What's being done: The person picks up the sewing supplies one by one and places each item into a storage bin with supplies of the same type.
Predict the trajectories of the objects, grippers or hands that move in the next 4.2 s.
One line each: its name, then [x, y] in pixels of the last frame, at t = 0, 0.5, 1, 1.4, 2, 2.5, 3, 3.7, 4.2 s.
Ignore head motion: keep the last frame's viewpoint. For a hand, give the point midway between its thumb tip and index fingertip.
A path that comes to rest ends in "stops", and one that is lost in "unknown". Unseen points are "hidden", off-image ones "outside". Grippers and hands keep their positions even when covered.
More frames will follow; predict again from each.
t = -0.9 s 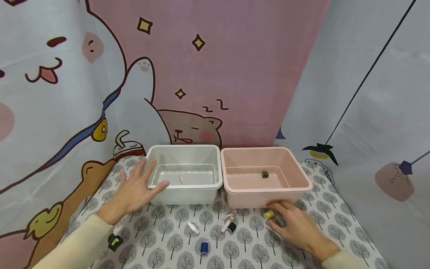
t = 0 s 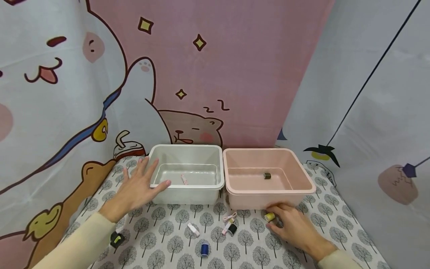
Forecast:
yellow thread spool: [270, 217] [271, 219] [271, 218] [274, 215] [280, 210] [284, 204] [281, 189] [275, 167] [271, 157]
right hand: [272, 219] [272, 221] [273, 220] [276, 216] [282, 212] [280, 206] [284, 192] [277, 170] [272, 160]

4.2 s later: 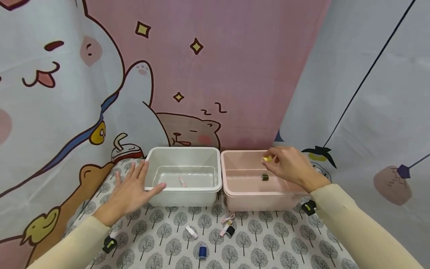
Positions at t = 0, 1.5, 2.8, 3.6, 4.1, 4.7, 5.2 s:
yellow thread spool: [267, 159] [244, 180] stops
right hand: [269, 161] [262, 154] [266, 174] [253, 196] [241, 209] [228, 228] [218, 240]

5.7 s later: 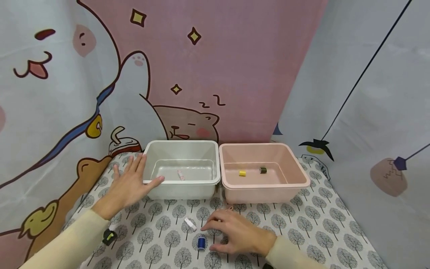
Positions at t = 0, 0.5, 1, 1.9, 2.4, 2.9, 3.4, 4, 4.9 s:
blue thread spool: [202, 244] [202, 244] [202, 244] [203, 242] [205, 238] [208, 234] [211, 227] [213, 222] [215, 214]
right hand: [210, 241] [206, 244] [205, 246] [207, 243] [208, 239] [211, 235] [214, 228] [216, 224] [219, 216]

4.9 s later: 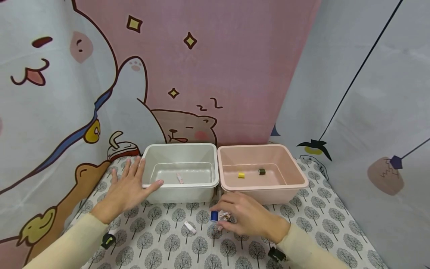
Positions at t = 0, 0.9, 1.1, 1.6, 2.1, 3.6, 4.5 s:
blue thread spool: [214, 217] [219, 201] [220, 196] [226, 184] [232, 175] [238, 155] [236, 150]
right hand: [218, 218] [223, 202] [224, 197] [231, 187] [237, 177] [242, 157] [241, 152]

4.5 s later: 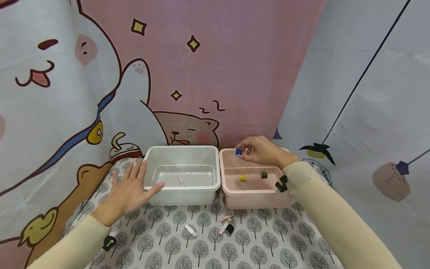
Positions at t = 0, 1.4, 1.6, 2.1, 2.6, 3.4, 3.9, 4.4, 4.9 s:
blue thread spool: [239, 152] [234, 182] stops
right hand: [243, 155] [247, 156] [246, 158] [242, 168] [236, 179] [224, 193] [215, 207] [207, 218] [200, 226]

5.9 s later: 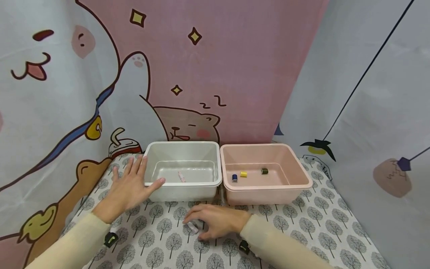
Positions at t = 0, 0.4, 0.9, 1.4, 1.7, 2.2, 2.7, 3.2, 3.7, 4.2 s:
small white sewing clip: [193, 227] [193, 228] [194, 229] [195, 228] [194, 227] [190, 218] [190, 212] [191, 199] [194, 184] [195, 172]
right hand: [195, 232] [194, 232] [194, 233] [195, 231] [194, 228] [191, 220] [191, 213] [192, 199] [196, 183] [196, 172]

